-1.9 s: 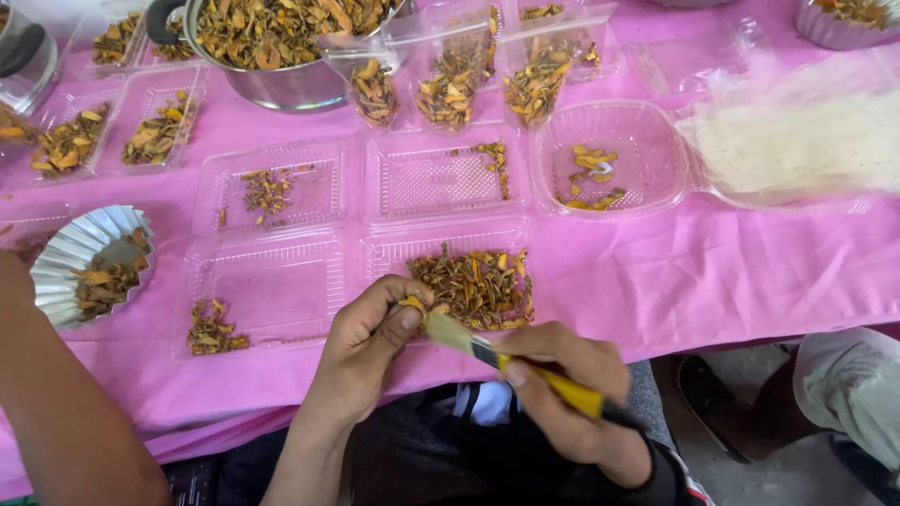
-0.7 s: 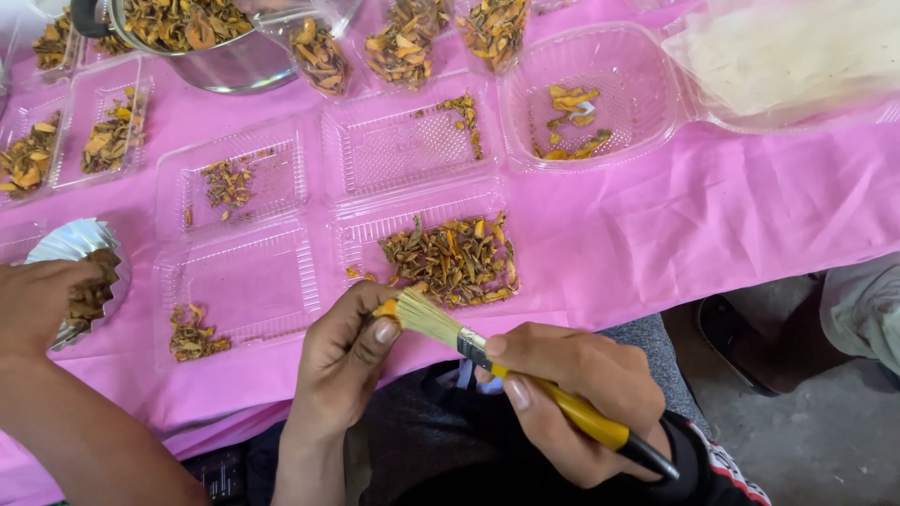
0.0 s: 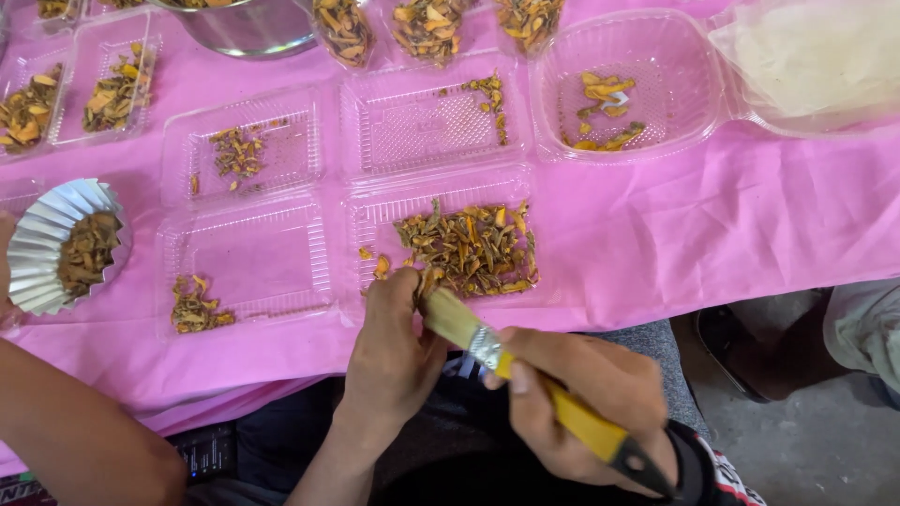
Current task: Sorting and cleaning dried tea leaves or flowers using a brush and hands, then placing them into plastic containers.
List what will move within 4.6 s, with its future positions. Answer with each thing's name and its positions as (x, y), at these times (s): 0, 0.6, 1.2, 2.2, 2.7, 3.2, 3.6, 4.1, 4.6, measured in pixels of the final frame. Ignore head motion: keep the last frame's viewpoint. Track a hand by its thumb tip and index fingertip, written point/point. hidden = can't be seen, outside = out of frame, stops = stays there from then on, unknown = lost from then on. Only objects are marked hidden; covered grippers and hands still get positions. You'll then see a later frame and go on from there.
yellow-handled paintbrush: (541, 389) (609, 293) (623, 277) (593, 285) (590, 269) (593, 256) (608, 263) (596, 269) (577, 271)
dried orange slice: (425, 285) (458, 302) (453, 307) hidden hidden hidden hidden hidden hidden
left hand: (454, 324)/(430, 293) (439, 329)/(453, 303) (420, 313)/(442, 296) (577, 96)/(598, 28) (412, 294)/(397, 240) (514, 263)/(487, 218) (476, 245)/(481, 251) (441, 236)/(443, 247) (409, 308)/(406, 222)
right hand: (522, 363)/(507, 339) (585, 274)/(566, 256) (608, 257)/(585, 254) (577, 264)/(558, 262) (562, 249)/(545, 235) (585, 238)/(579, 217) (591, 252)/(584, 223) (580, 254)/(571, 226) (563, 251)/(556, 228)

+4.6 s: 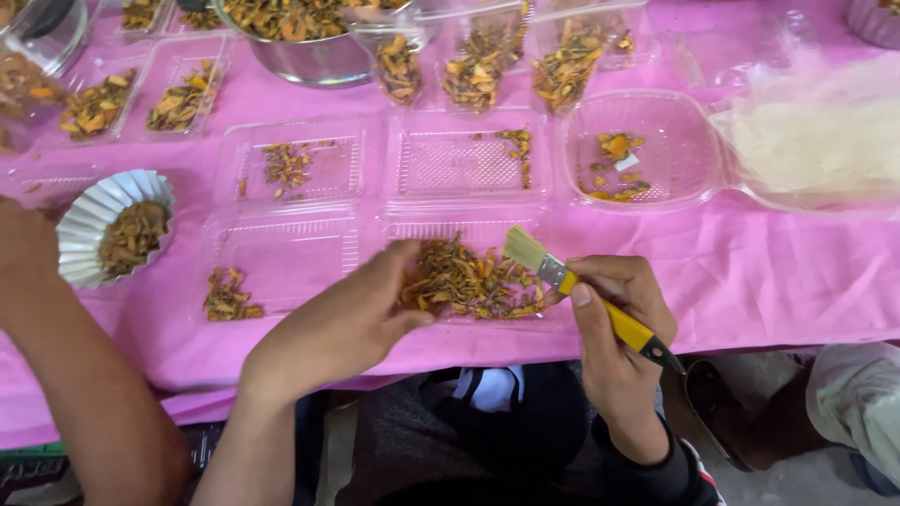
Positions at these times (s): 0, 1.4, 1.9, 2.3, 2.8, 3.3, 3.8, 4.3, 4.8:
yellow-handled paintbrush: (592, 301) (523, 317) (549, 350) (555, 354) (523, 394) (573, 364) (569, 357) (604, 376) (580, 364)
small bunch of dried orange-brown pieces: hidden (425, 259) (433, 292) (443, 287) (443, 285) (442, 291) (452, 300) (461, 297) (464, 276)
left hand: (436, 318)/(441, 243) (422, 268)/(427, 286) (427, 280)/(430, 301) (436, 280)/(435, 301) (438, 278)/(446, 287) (437, 283)/(441, 286) (450, 290)/(456, 293) (454, 291)/(464, 288) (456, 271)/(463, 265)
right hand: (582, 282)/(577, 262) (519, 314)/(516, 288) (540, 335)/(529, 314) (546, 345)/(544, 310) (506, 379)/(498, 358) (564, 364)/(562, 330) (550, 343)/(539, 322) (590, 366)/(586, 333) (563, 346)/(543, 344)

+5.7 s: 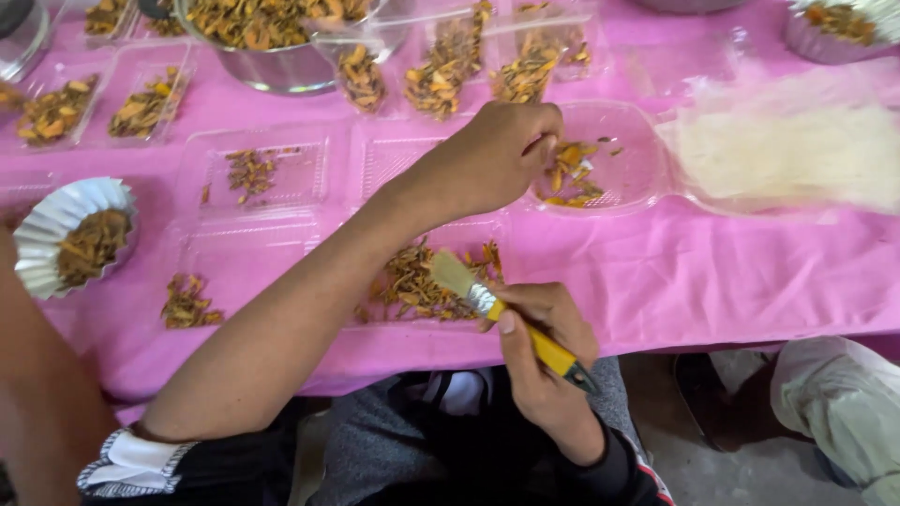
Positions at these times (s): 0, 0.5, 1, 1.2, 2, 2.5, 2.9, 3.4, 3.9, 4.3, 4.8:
left hand: (549, 139)/(539, 171) (338, 307)/(380, 279) (398, 302)/(406, 254) (398, 307)/(403, 266) (395, 279)/(400, 275) (378, 249)/(368, 270) (391, 267)/(384, 274) (403, 297)/(394, 282) (399, 293)/(382, 261) (388, 291)/(389, 277) (386, 291)/(388, 271)
right hand: (510, 314)/(500, 289) (515, 304)/(519, 287) (504, 307)/(512, 289) (507, 306)/(513, 289) (501, 308)/(505, 290) (500, 314)/(501, 294) stops

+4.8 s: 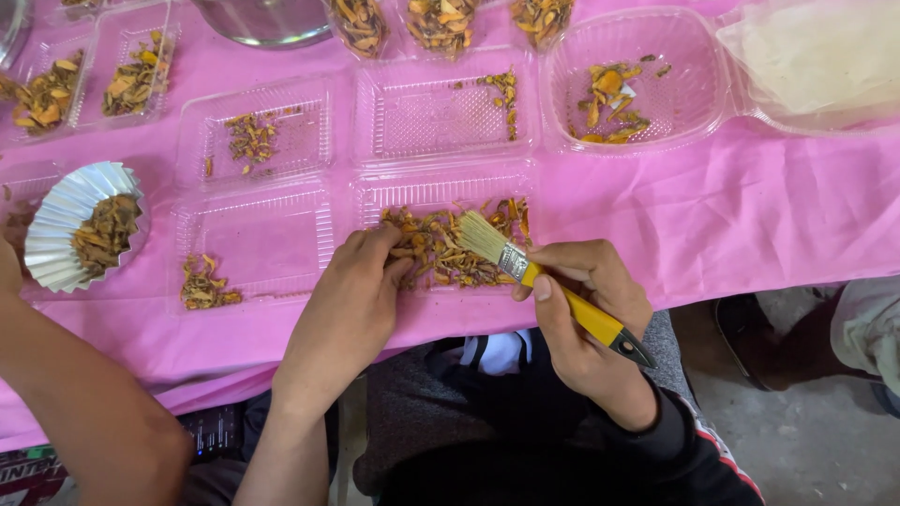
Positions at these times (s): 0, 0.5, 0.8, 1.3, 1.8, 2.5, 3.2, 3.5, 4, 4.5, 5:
yellow-handled paintbrush: (555, 291) (552, 292) (529, 303) (512, 290) (564, 269) (561, 279) (560, 282) (557, 281) (557, 283) (534, 334) (515, 293)
left hand: (406, 259)/(406, 236) (392, 249)/(395, 247) (379, 250)/(379, 267) (360, 270)/(394, 242) (390, 269)/(405, 252) (385, 261)/(393, 220) (393, 256)/(396, 238) (394, 262)/(381, 214) (399, 248)/(401, 247) (394, 253)/(393, 268) (396, 244)/(392, 266)
right hand: (546, 277)/(532, 256) (544, 279)/(531, 261) (514, 296)/(515, 261) (494, 287)/(491, 252) (548, 261)/(552, 231) (543, 270)/(544, 241) (540, 272)/(543, 244) (537, 272)/(540, 243) (539, 273)/(538, 247) (527, 329)/(520, 289) (507, 291)/(502, 247)

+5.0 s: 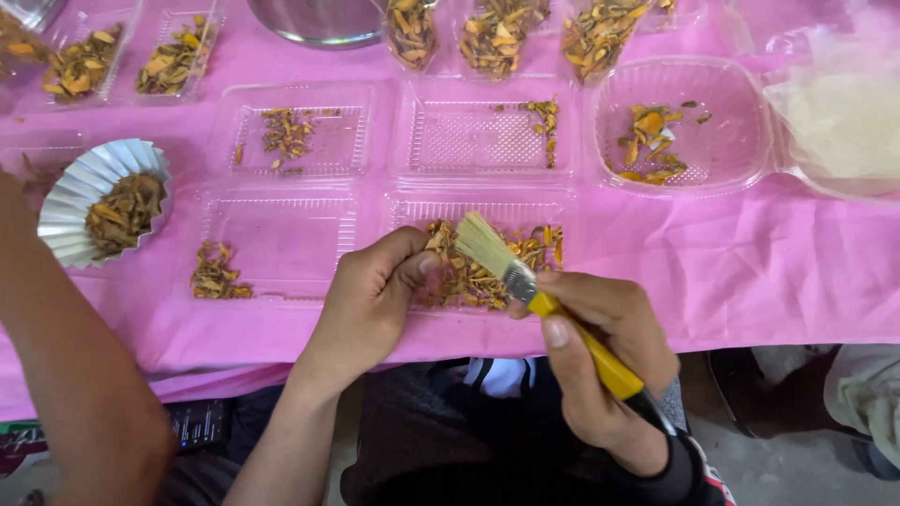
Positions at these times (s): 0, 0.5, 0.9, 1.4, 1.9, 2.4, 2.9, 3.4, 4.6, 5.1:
yellow-handled paintbrush: (565, 326) (562, 338) (595, 338) (548, 351) (579, 344) (598, 293) (627, 237) (597, 235) hidden hidden
thin dried orange slice: (435, 245) (431, 257) (425, 264) (430, 269) (436, 272) hidden hidden hidden (511, 169) hidden
left hand: (432, 258)/(427, 280) (435, 273)/(458, 259) (433, 270)/(446, 268) (447, 277)/(460, 287) (446, 278)/(461, 272) (438, 280)/(465, 263) (425, 275)/(454, 259) (419, 272)/(453, 257) (510, 182)/(500, 207) (591, 124)/(622, 128)
right hand: (559, 324)/(555, 278) (543, 323)/(529, 294) (579, 320)/(562, 291) (540, 348)/(526, 310) (575, 340)/(561, 298) (571, 261)/(559, 266) (578, 201)/(549, 244) (592, 190)/(549, 227) unknown

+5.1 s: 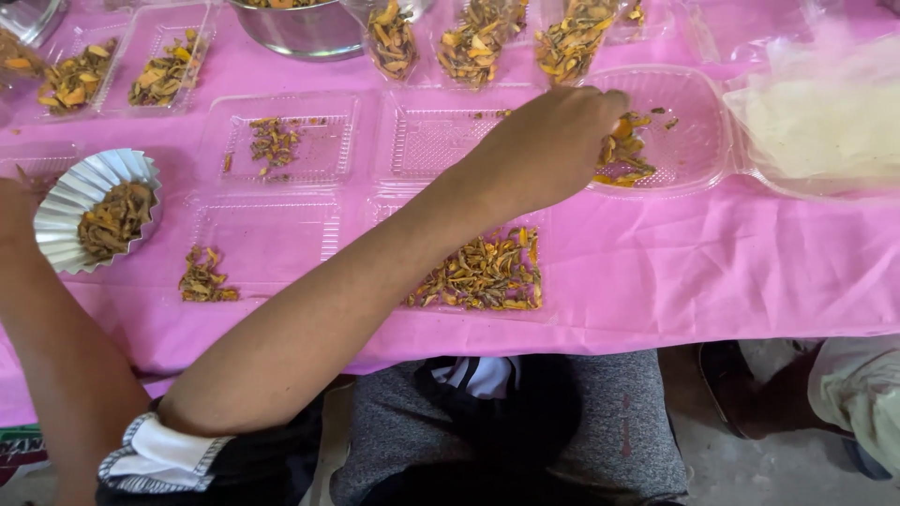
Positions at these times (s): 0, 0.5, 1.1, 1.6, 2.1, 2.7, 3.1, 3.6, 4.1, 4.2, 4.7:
yellow-handled paintbrush: hidden (532, 474) (591, 315) (573, 303) (518, 298) (612, 320) (622, 341) (612, 326) (608, 309) stops
left hand: (566, 135)/(596, 138) (419, 236)/(419, 249) (366, 305)/(388, 268) (424, 298)/(425, 257) (410, 292)/(410, 253) (443, 306)/(456, 280) (477, 287)/(456, 295) (467, 296)/(482, 299) (489, 287)/(485, 290) (475, 265)/(473, 274) (439, 291)/(455, 298)

